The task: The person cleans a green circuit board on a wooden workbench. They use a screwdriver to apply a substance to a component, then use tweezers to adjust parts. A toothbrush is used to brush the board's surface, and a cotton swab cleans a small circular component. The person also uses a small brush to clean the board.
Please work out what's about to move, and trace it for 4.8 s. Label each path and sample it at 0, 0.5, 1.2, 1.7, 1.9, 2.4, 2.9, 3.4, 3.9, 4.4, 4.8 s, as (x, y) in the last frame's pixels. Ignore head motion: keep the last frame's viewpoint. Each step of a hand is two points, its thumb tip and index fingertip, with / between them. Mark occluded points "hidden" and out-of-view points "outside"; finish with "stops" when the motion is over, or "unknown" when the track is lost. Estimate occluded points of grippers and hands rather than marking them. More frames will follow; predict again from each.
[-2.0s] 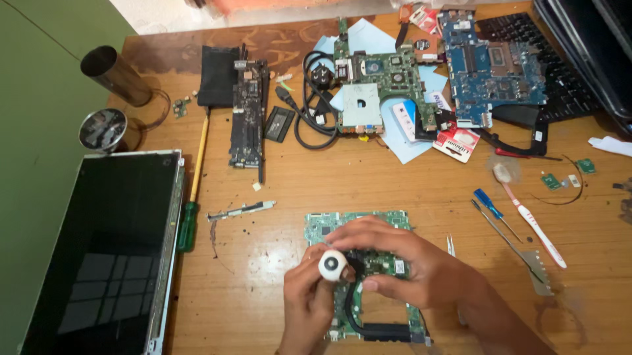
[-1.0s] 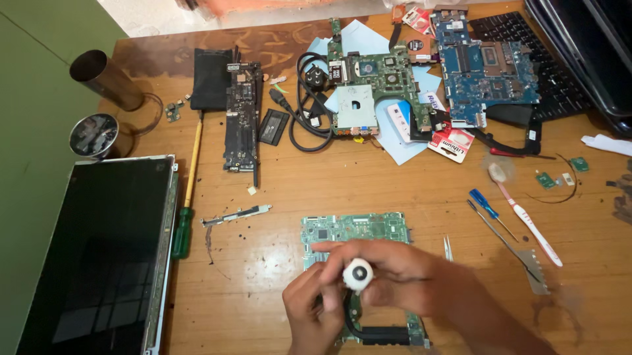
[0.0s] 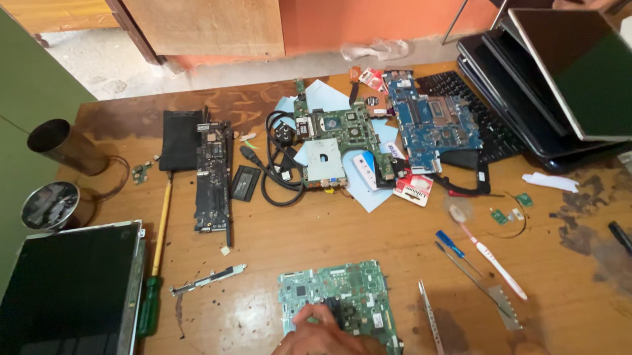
screwdriver with stars-and-stripes handle: (314, 335) (326, 329) (354, 298) (361, 310) (353, 318) (375, 329) (373, 325) (374, 321) (370, 330) (402, 345) (387, 310)
green circuit board with black heat pipe: (338, 311) (334, 313) (337, 322) (339, 324) (338, 323) (338, 324) (340, 324) (340, 323) (338, 322) (330, 321) (320, 338)
left hand: (326, 323)/(325, 308) (319, 337)/(319, 326) (343, 329)/(342, 318) (344, 331)/(345, 321) (339, 333)/(345, 324) (342, 332)/(348, 331) (341, 338)/(352, 328) (352, 333)/(346, 324) (343, 332)/(346, 330) (342, 330)/(345, 326) (352, 338)/(354, 329)
right hand: outside (339, 345)/(328, 327) (365, 325)/(354, 318) (358, 333)/(353, 321) (353, 340)/(347, 324) (353, 350)/(353, 337) outside/(351, 339) (360, 333)/(355, 331) outside/(353, 334) (418, 350)/outside (421, 291)/(411, 276)

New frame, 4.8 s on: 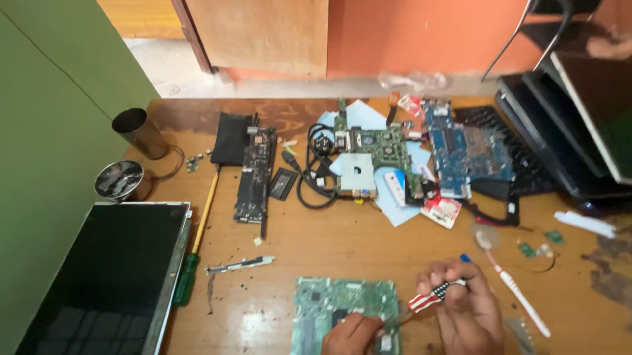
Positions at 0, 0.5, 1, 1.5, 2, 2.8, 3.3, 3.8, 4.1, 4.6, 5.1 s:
screwdriver with stars-and-stripes handle: (420, 304) (376, 290) (356, 271) (350, 259) (356, 267) (366, 272) (323, 268) (349, 264) (352, 266) (351, 269) (352, 262)
green circuit board with black heat pipe: (346, 323) (357, 326) (353, 325) (350, 317) (350, 308) (353, 308) (353, 308) (351, 303) (349, 297) (349, 297) (351, 304)
left hand: (377, 329)/(381, 321) (344, 298)/(344, 291) (339, 286)/(343, 277) (336, 282)/(339, 277) (345, 288)/(334, 276) (341, 288)/(345, 276) (337, 283)/(338, 274) (339, 282)/(332, 271) (336, 277)/(337, 274) (338, 280)/(335, 282) (337, 283)/(339, 278)
right hand: (458, 291)/(448, 275) (368, 301)/(368, 262) (345, 287)/(344, 245) (355, 283)/(340, 243) (352, 285)/(341, 276) (337, 292)/(353, 278) (338, 284)/(342, 275) (345, 283)/(348, 270) (346, 284)/(337, 272) (361, 286)/(351, 280) (345, 274)/(325, 261)

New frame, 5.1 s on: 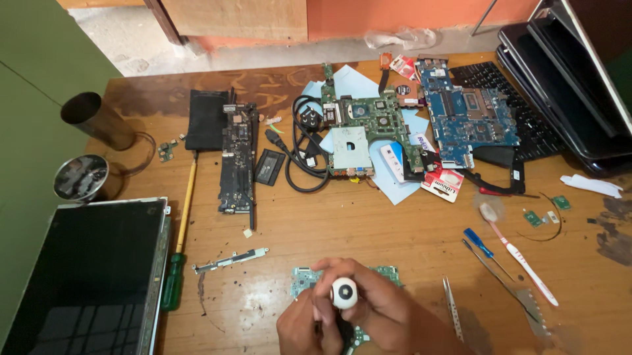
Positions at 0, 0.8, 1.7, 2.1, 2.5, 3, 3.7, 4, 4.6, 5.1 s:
screwdriver with stars-and-stripes handle: (344, 294) (339, 292) (531, 334) (505, 336) (466, 266) stops
metal tweezers with perforated grip: (452, 310) (452, 310) (452, 310) (452, 310) (452, 310) (453, 289) (490, 318) (458, 334) (431, 313) (433, 323)
left hand: (330, 300)/(331, 295) (330, 298)/(328, 301) outside/(294, 352) outside/(280, 347) outside/(288, 348) outside/(292, 351) outside outside/(392, 350) outside outside/(392, 354)
right hand: (337, 308)/(313, 290) (331, 312)/(322, 297) (504, 321)/(498, 307) (486, 340)/(484, 313) (500, 314)/(474, 281) (445, 319)/(446, 292) (470, 349)/(484, 319) (433, 348)/(440, 345) (417, 337)/(419, 330) (417, 338)/(419, 331)

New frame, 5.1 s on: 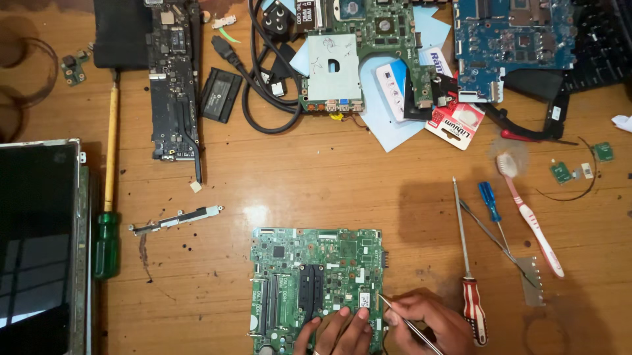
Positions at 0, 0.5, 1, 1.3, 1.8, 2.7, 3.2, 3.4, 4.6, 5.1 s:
metal tweezers with perforated grip: (415, 330) (410, 326) (411, 326) (411, 325) (414, 325) (415, 328) (418, 332) (418, 332) (423, 340) (426, 343)
left hand: (366, 328)/(366, 324) (362, 324)/(365, 325) (363, 325)/(363, 325) (363, 325)/(364, 324) (364, 326)/(365, 324) (364, 328)/(365, 324) (367, 328)/(365, 328) (369, 332)/(366, 328) (377, 350)/(365, 328) (379, 353)/(366, 330)
right hand: (396, 312)/(398, 306) (393, 316)/(397, 311) (394, 320)/(397, 315) (394, 317)/(398, 314) (395, 315)/(400, 311) (396, 317)/(400, 312) (397, 318)/(401, 312) (396, 319)/(400, 315) (397, 321)/(405, 318) (396, 325)/(404, 321)

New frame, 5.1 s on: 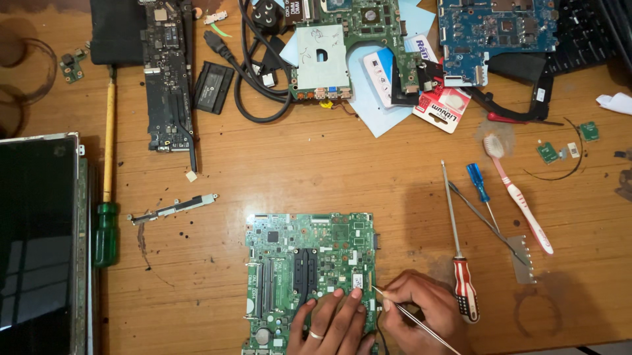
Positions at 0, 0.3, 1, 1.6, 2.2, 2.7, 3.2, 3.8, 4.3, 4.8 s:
metal tweezers with perforated grip: (417, 321) (420, 324) (420, 324) (422, 325) (421, 325) (422, 319) (418, 313) (427, 312) stops

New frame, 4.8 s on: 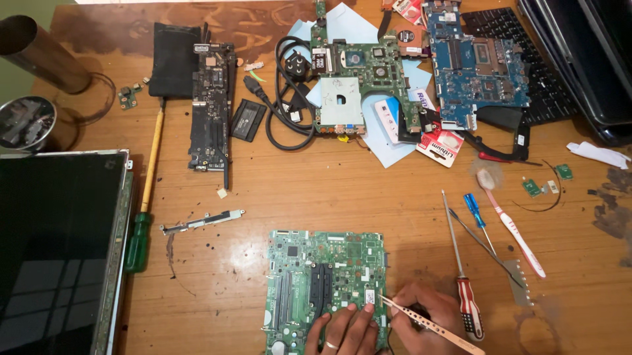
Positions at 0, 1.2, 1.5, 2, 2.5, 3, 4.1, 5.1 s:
metal tweezers with perforated grip: (431, 325) (430, 324) (432, 321) (509, 285) (496, 270) stops
pink and white toothbrush: (510, 224) (510, 224) (510, 224) (510, 224) (510, 224) (508, 254) (429, 295) (421, 267)
left hand: (377, 334)/(368, 326) (371, 327)/(369, 325) (367, 319)/(367, 322) (366, 321)/(366, 312) unknown
right hand: (395, 311)/(400, 305) (398, 314)/(403, 309) (398, 315)/(402, 311) (480, 297)/(487, 277) (539, 255)/(539, 235) (519, 279)/(523, 267) (464, 309)/(451, 288) (457, 260)/(428, 250)

